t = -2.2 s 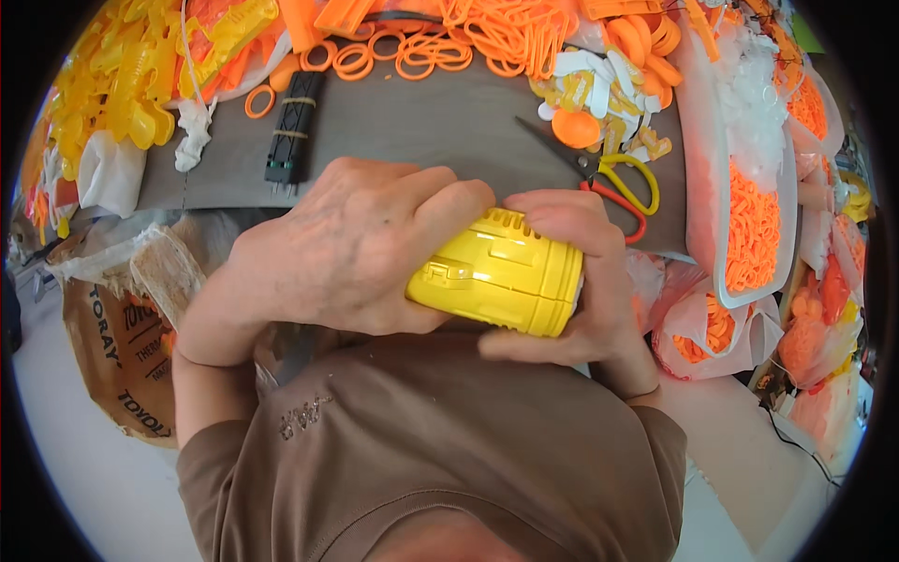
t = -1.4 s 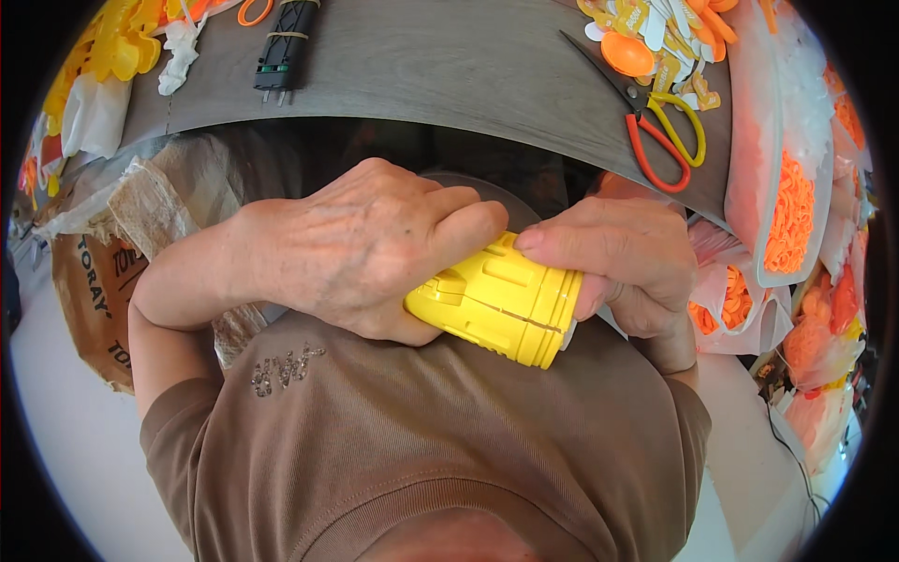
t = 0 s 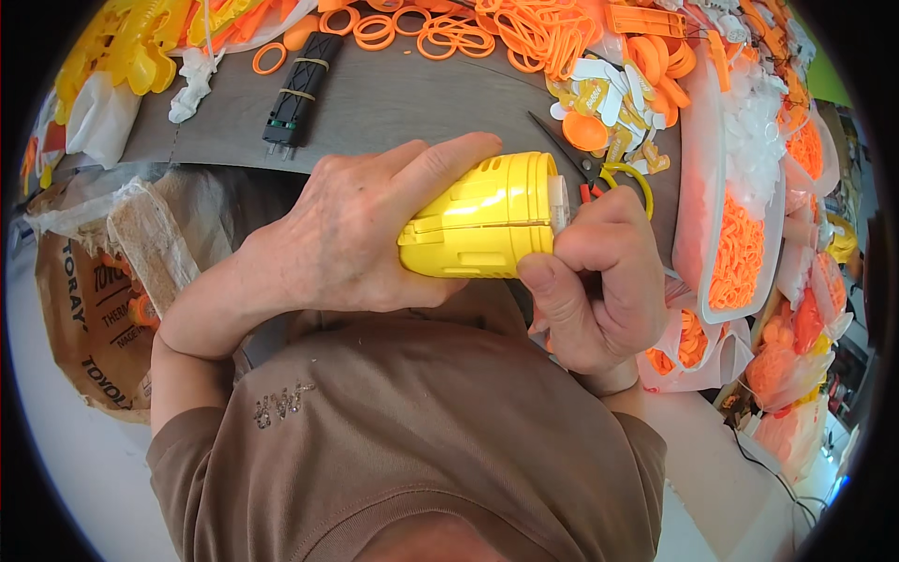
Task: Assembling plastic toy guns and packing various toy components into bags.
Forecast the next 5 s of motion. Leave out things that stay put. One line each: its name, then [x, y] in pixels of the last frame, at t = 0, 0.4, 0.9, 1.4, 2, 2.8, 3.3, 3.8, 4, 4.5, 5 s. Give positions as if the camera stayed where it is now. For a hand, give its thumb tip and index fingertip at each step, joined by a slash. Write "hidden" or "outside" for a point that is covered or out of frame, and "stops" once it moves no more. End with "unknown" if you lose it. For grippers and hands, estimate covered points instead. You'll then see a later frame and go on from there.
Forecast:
yellow toy gun body: [475, 222] [483, 212] [465, 201] [346, 130] [355, 154] [344, 120] [344, 150] [360, 153] [366, 177] [317, 151] [349, 196]
left hand: [448, 257]/[496, 145] [441, 253]/[472, 138] [463, 283]/[487, 164] [310, 142]/[373, 43] [324, 174]/[385, 72] [241, 192]/[378, 31] [300, 222]/[370, 36] [323, 179]/[398, 66] [353, 219]/[388, 93] [257, 207]/[352, 57] [313, 272]/[349, 63]
right hand: [514, 258]/[554, 262] [527, 229]/[568, 238] [459, 206]/[500, 114] [520, 202]/[542, 86] [443, 175]/[439, 176] [494, 275]/[502, 150] [503, 301]/[527, 174] [450, 208]/[455, 182] [464, 207]/[466, 203] [496, 327]/[510, 161] [508, 301]/[474, 185]

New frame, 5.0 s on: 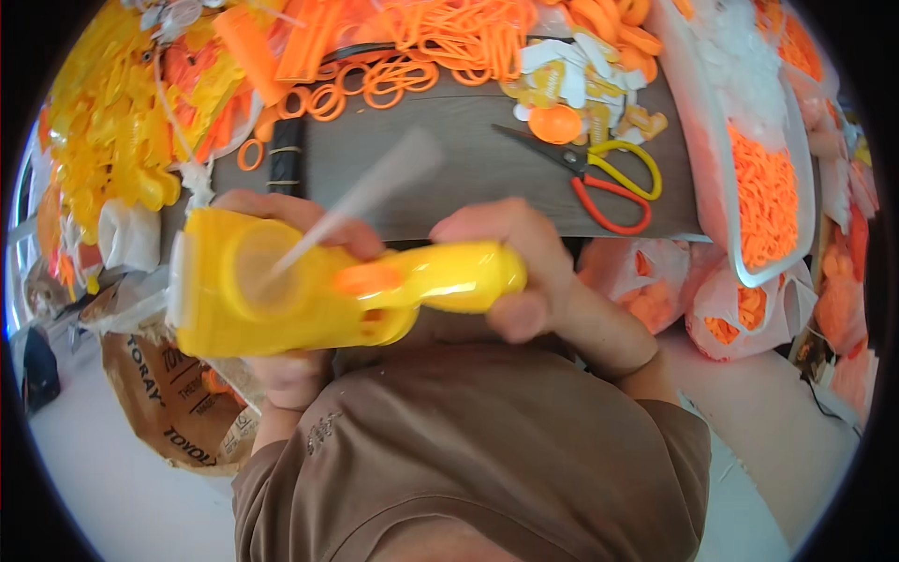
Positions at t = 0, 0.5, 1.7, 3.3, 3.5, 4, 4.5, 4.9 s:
yellow toy gun body: [309, 288] [314, 206] [300, 190] [385, 256] [384, 260] [353, 229] [348, 221] [341, 238]
orange oval grip cap: hidden hidden [487, 186] [498, 286] [498, 293] [476, 242] [477, 235] [478, 269]
small orange ring: hidden hidden hidden hidden hidden hidden [443, 95] [495, 144]
left hand: [293, 356]/[283, 168] [264, 216]/[297, 128] [263, 190]/[281, 122] [380, 255]/[392, 177] [376, 253]/[385, 175] [326, 214]/[345, 152] [318, 200]/[339, 143] [305, 212]/[343, 153]
right hand: [477, 339]/[433, 230] [511, 209]/[497, 154] [519, 198]/[528, 193] [416, 221]/[416, 177] [408, 219]/[407, 179] [433, 104]/[432, 84] [451, 88]/[448, 96] [497, 160]/[494, 114]

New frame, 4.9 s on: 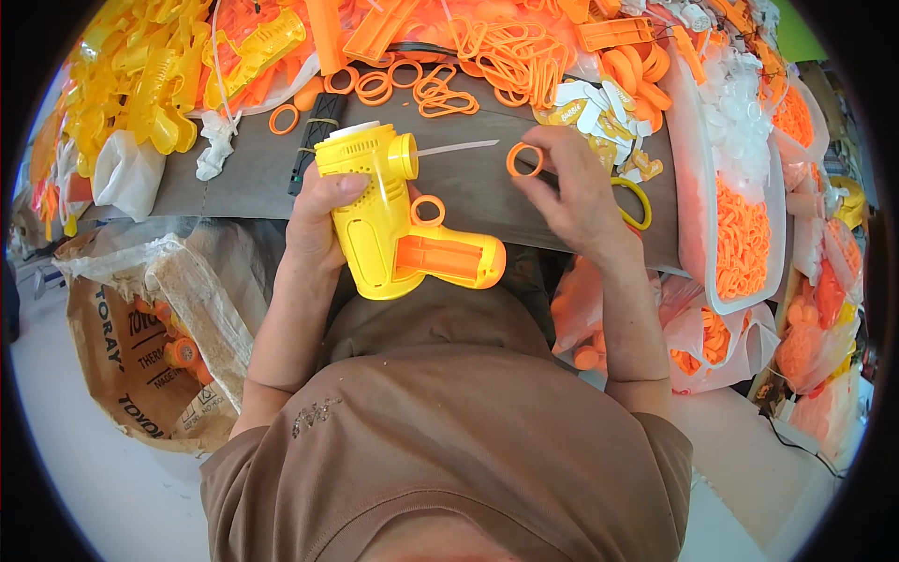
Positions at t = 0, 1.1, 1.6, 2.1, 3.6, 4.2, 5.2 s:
yellow toy gun body: [374, 214] [420, 253] [431, 293] [438, 240] [462, 250] [450, 249] [451, 298]
orange oval grip cap: [497, 264] [513, 284] hidden hidden hidden hidden hidden
small orange ring: [525, 160] [478, 216] [491, 281] [494, 227] [521, 246] [513, 249] [505, 281]
large orange muzzle ring: hidden hidden hidden hidden [495, 170] [471, 187] [468, 249]
left hand: [352, 178]/[389, 137] [439, 267]/[429, 175] [442, 333]/[452, 225] [449, 276]/[462, 183] [492, 281]/[495, 189] [482, 275]/[493, 193] [476, 320]/[476, 227]
right hand: [523, 175]/[531, 135] [480, 232]/[497, 192] [471, 317]/[494, 283] [476, 260]/[495, 233] [503, 144]/[473, 143] [495, 215]/[446, 157] [480, 303]/[482, 242]

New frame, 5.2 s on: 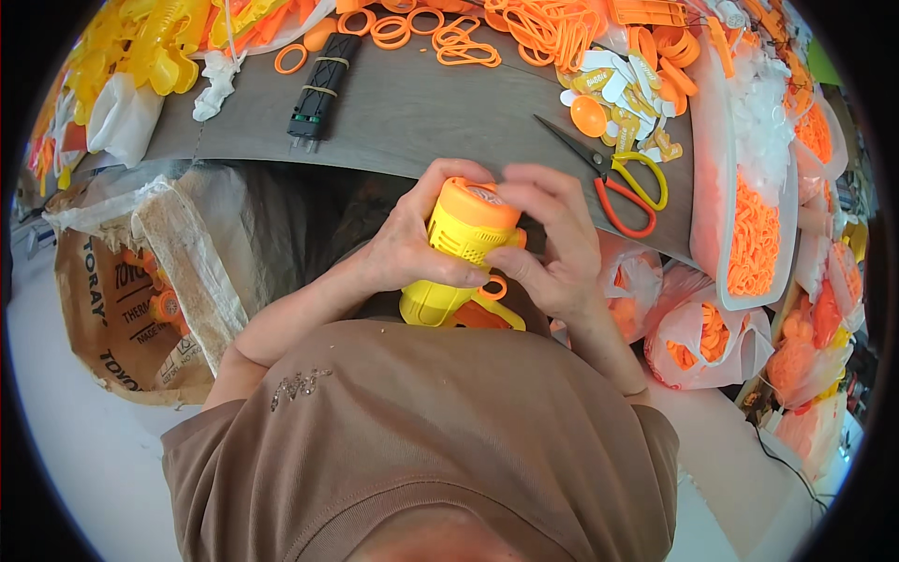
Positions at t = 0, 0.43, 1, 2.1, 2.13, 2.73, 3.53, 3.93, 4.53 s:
yellow toy gun body: [457, 253] [458, 253] [513, 167] [470, 143] [470, 142] [472, 139] [462, 158] stops
small orange ring: [518, 240] [544, 229] [580, 214] [514, 201] [515, 198] [515, 197] [516, 207] stops
large orange muzzle ring: [480, 201] [477, 202] [601, 148] [548, 154] [550, 150] [568, 149] [557, 156] stops
left hand: [482, 280]/[489, 180] [478, 272]/[483, 179] [481, 225]/[488, 119] [446, 179]/[440, 103] [444, 177]/[436, 103] [440, 160]/[423, 90] [288, 62]/[286, 51] [270, 54]/[263, 43] [289, 25]/[266, 20]
right hand: [489, 261]/[497, 194] [482, 244]/[501, 208] [592, 147]/[573, 109] [535, 152]/[538, 121] [532, 150]/[537, 118] [540, 157]/[549, 109] [543, 163]/[537, 120] [539, 167]/[535, 121] [525, 164]/[535, 117]

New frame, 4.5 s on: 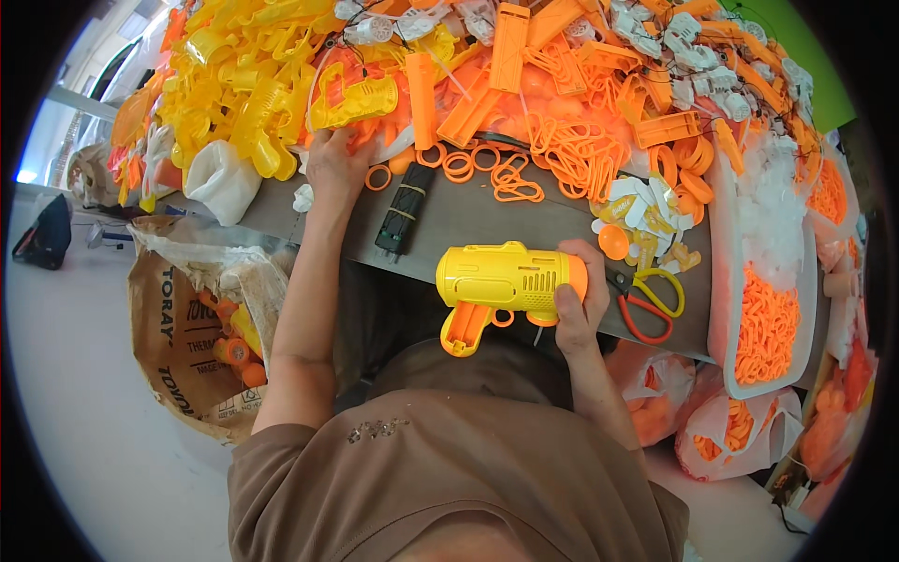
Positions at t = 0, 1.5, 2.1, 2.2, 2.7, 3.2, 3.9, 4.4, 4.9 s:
yellow toy gun body: [506, 278] [496, 311] [502, 292] [504, 288] [506, 290] [526, 275] [528, 262] [529, 263] [538, 271]
orange oval grip cap: hidden hidden hidden hidden hidden [461, 356] [458, 324] [455, 322] [461, 350]
small orange ring: [542, 320] [544, 335] [538, 323] [538, 321] [537, 324] [564, 324] [556, 313] [556, 310] [564, 320]
large orange muzzle ring: [577, 278] [563, 285] [557, 275] [560, 274] [559, 275] [612, 277] [602, 275] [604, 274] [614, 280]
orange top rail strip: hidden [475, 271] [490, 258] [495, 253] [498, 258] [531, 235] [542, 232] [545, 228] [553, 236]
left hand: [372, 143]/[352, 134] [472, 284]/[481, 271] [497, 286]/[490, 244] [504, 313]/[493, 239] [497, 323]/[498, 247] [504, 321]/[498, 224] [317, 161]/[305, 149] [334, 190]/[332, 181] [425, 185]/[423, 171]
right hand: [555, 288]/[565, 247] [548, 296]/[540, 253] [541, 277]/[542, 245] [545, 273]/[545, 244] [544, 275]/[548, 246] [605, 282]/[602, 242] [595, 277]/[597, 245] [596, 278]/[598, 243] [613, 283]/[599, 245]

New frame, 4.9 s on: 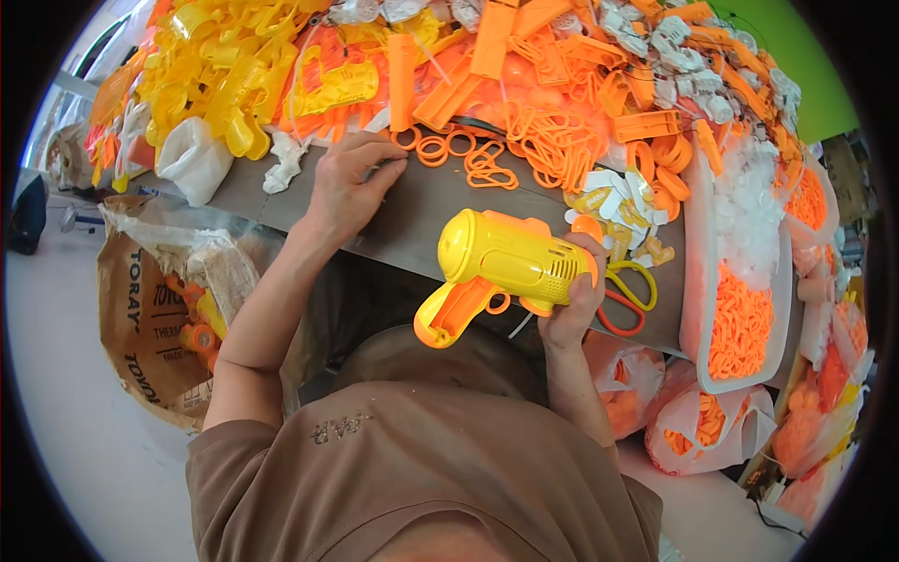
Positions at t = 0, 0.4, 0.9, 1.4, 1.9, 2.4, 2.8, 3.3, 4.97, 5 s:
yellow toy gun body: [510, 259] [506, 261] [536, 270] [558, 271] [516, 263] [510, 267] [497, 247] [496, 250] [501, 181] [500, 182]
orange oval grip cap: [428, 337] [426, 345] [442, 352] [454, 336] [440, 319] [429, 306] [421, 296] [426, 304] [442, 255] [442, 255]
small orange ring: [535, 309] [536, 311] [557, 325] [570, 327] [549, 315] [531, 305] [517, 297] [521, 299] [519, 215] [519, 215]
large orange muzzle ring: [587, 271] [586, 274] [610, 292] [629, 303] [568, 312] [576, 318] [567, 266] [569, 265] [544, 184] [544, 184]
orange top rail strip: [527, 225] [522, 223] [554, 234] [576, 237] [529, 229] [525, 237] [509, 217] [509, 220] hidden hidden
left hand: [399, 167]/[398, 153] [468, 171]/[470, 156] [528, 175]/[535, 157] [531, 307]/[547, 207] [461, 258]/[454, 177] [453, 267]/[440, 219] [320, 148]/[315, 145] [289, 133]/[286, 118] [452, 207]/[462, 169] [454, 207]/[463, 168]
right hand: [587, 274]/[573, 236] [584, 277]/[567, 238] [602, 290]/[596, 254] [618, 303]/[608, 264] [540, 308]/[595, 271] [528, 316]/[582, 274] [544, 274]/[562, 235] [550, 271]/[563, 235] [601, 412]/[614, 380] [636, 423]/[640, 397]

